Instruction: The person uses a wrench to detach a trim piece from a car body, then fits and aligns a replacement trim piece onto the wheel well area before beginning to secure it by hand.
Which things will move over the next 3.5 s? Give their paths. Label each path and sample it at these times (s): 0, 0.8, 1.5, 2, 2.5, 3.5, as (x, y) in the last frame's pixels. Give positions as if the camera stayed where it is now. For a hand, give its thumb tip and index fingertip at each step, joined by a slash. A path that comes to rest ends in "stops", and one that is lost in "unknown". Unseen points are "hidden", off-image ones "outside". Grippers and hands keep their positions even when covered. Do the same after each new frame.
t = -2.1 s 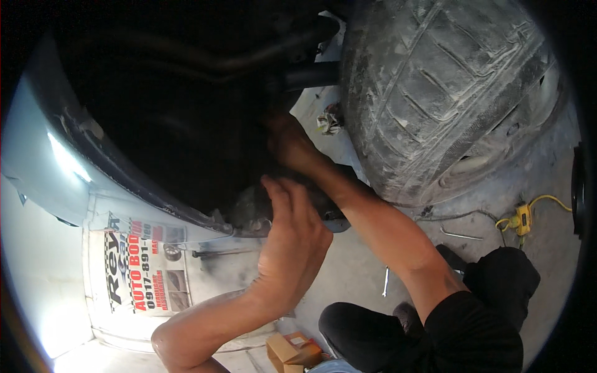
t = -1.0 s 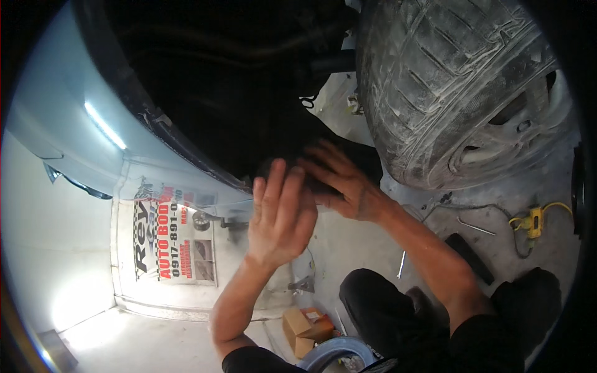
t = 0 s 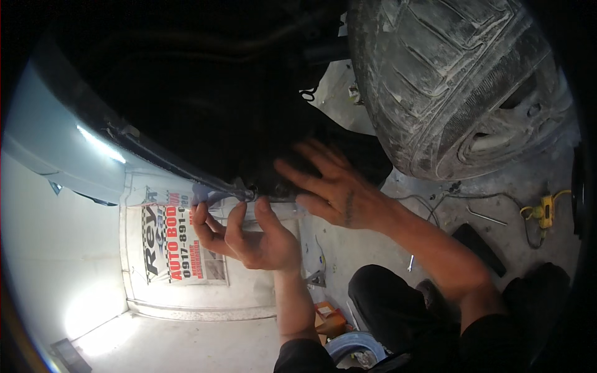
black plastic wheel well liner: (275, 145) (275, 152) (283, 154) (290, 151) (293, 148) (293, 145)
left hand: (252, 201)/(242, 203) (283, 196)/(251, 192) (276, 196)/(267, 184) (279, 192)/(267, 182) (282, 194)/(273, 185) (280, 196)/(273, 185)
right hand: (305, 197)/(280, 165) (312, 192)/(289, 150) (314, 184)/(296, 140) (358, 193)/(346, 152) (356, 179)/(348, 148) (379, 165)/(386, 151)

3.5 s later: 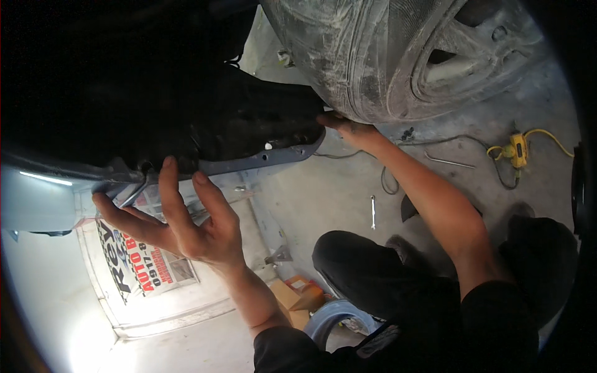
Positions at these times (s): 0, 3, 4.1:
black plastic wheel well liner: (215, 117) (322, 72) (228, 108)
left hand: (191, 173)/(175, 161) (203, 162)/(184, 159) (271, 143)/(262, 143)
right hand: (316, 119)/(322, 104) (339, 89)/(331, 83) (312, 108)/(312, 109)

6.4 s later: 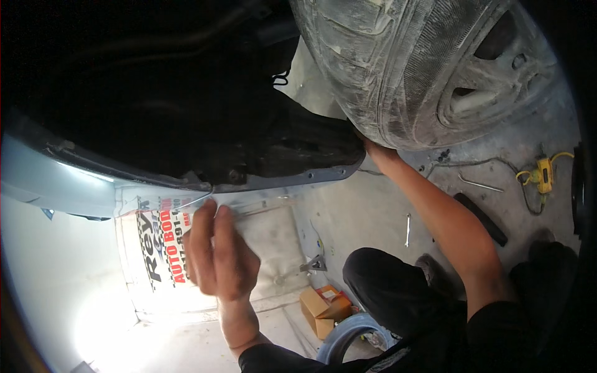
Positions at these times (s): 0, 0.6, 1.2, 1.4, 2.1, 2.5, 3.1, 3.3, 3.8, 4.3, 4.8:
black plastic wheel well liner: (261, 138) (260, 136) (284, 118) (284, 118) hidden hidden hidden hidden hidden hidden hidden
left hand: (219, 216)/(218, 200) (226, 193)/(242, 174) (405, 215)/(404, 210) (416, 188)/(416, 188) (433, 182)/(430, 174) (433, 181)/(432, 176) (434, 164)/(435, 161) (435, 166)/(437, 163) (434, 161)/(437, 156) (450, 185)/(452, 181) (365, 342)/(370, 333)
right hand: (358, 126)/(361, 114) (359, 129)/(363, 113) (374, 139)/(369, 131) (412, 149)/(410, 144) (482, 175)/(483, 168) (467, 159)/(469, 156) (473, 154)/(474, 151) (489, 179)/(491, 175) (465, 165)/(469, 163) (481, 171)/(484, 173) (420, 350)/(427, 349)

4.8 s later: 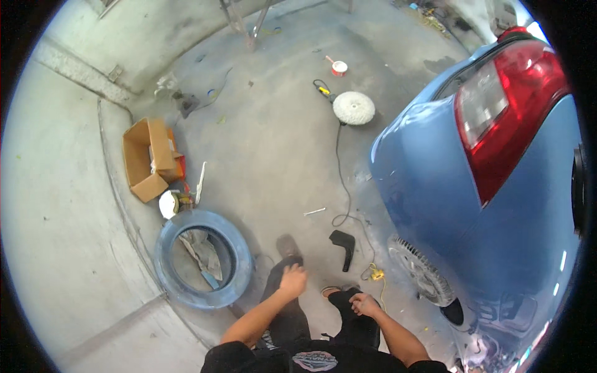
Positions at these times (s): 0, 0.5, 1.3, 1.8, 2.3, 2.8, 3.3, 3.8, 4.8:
small black fastener clip: hidden (370, 281) hidden hidden (269, 232) (317, 334) outside outside outside
left hand: (305, 282)/(306, 276) (273, 286)/(274, 281) (268, 126)/(265, 130) (279, 85)/(282, 88) (296, 84)/(297, 93) (362, 251)/(352, 243) (423, 348)/(421, 343) (436, 360)/(434, 357) outside
right hand: (356, 302)/(351, 302) (373, 285)/(367, 284) (339, 220)/(333, 223) (286, 194)/(289, 196) (270, 229)/(268, 234) (316, 333)/(316, 330) (318, 360)/(316, 355) outside outside

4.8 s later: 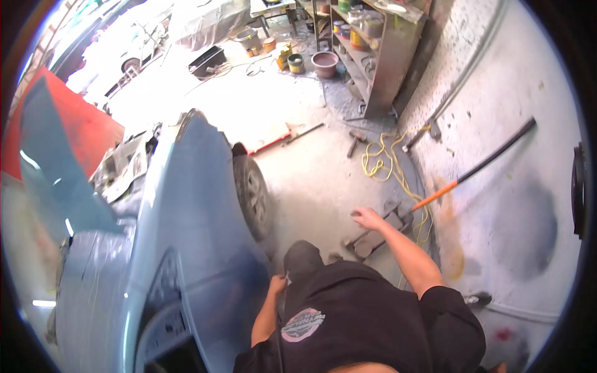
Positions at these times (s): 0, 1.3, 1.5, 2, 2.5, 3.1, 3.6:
small black fastener clip: (354, 214) (238, 33) hidden hidden hidden hidden hidden
left hand: (288, 277)/(285, 278) (219, 85)/(219, 91) (206, 92)/(205, 99) (185, 66)/(185, 68) (194, 57)/(196, 59) (204, 70)/(206, 72) (204, 65)/(207, 68)
right hand: (355, 220)/(354, 215) (239, 34)/(238, 35) (234, 49)/(234, 50) (238, 53)/(239, 54) (201, 47)/(202, 48) (209, 64)/(209, 65) (211, 70)/(211, 70)

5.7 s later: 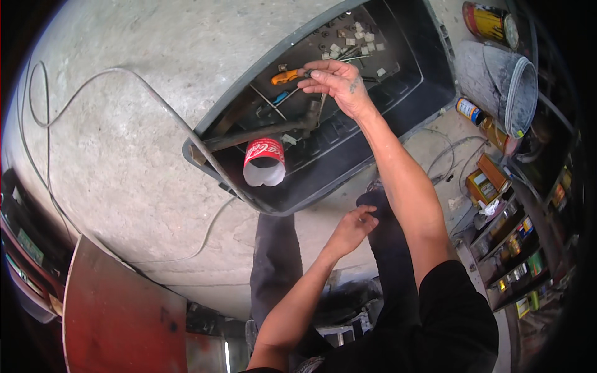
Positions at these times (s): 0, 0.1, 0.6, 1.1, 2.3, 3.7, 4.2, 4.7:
cut Coca-Cola plastic bottle: (264, 161) (264, 161) (264, 161) (264, 161) (264, 161) (265, 159) (346, 152) (283, 165)
small black fastener clip: (308, 74) (311, 74) (321, 77) (335, 75) hidden hidden hidden hidden
right hand: (316, 72)/(307, 66) (319, 72)/(309, 66) (330, 74)/(320, 72) (343, 72)/(336, 69) (305, 132)/(300, 119) (283, 157)/(280, 139) (389, 137)/(376, 119) (309, 162)/(301, 145)

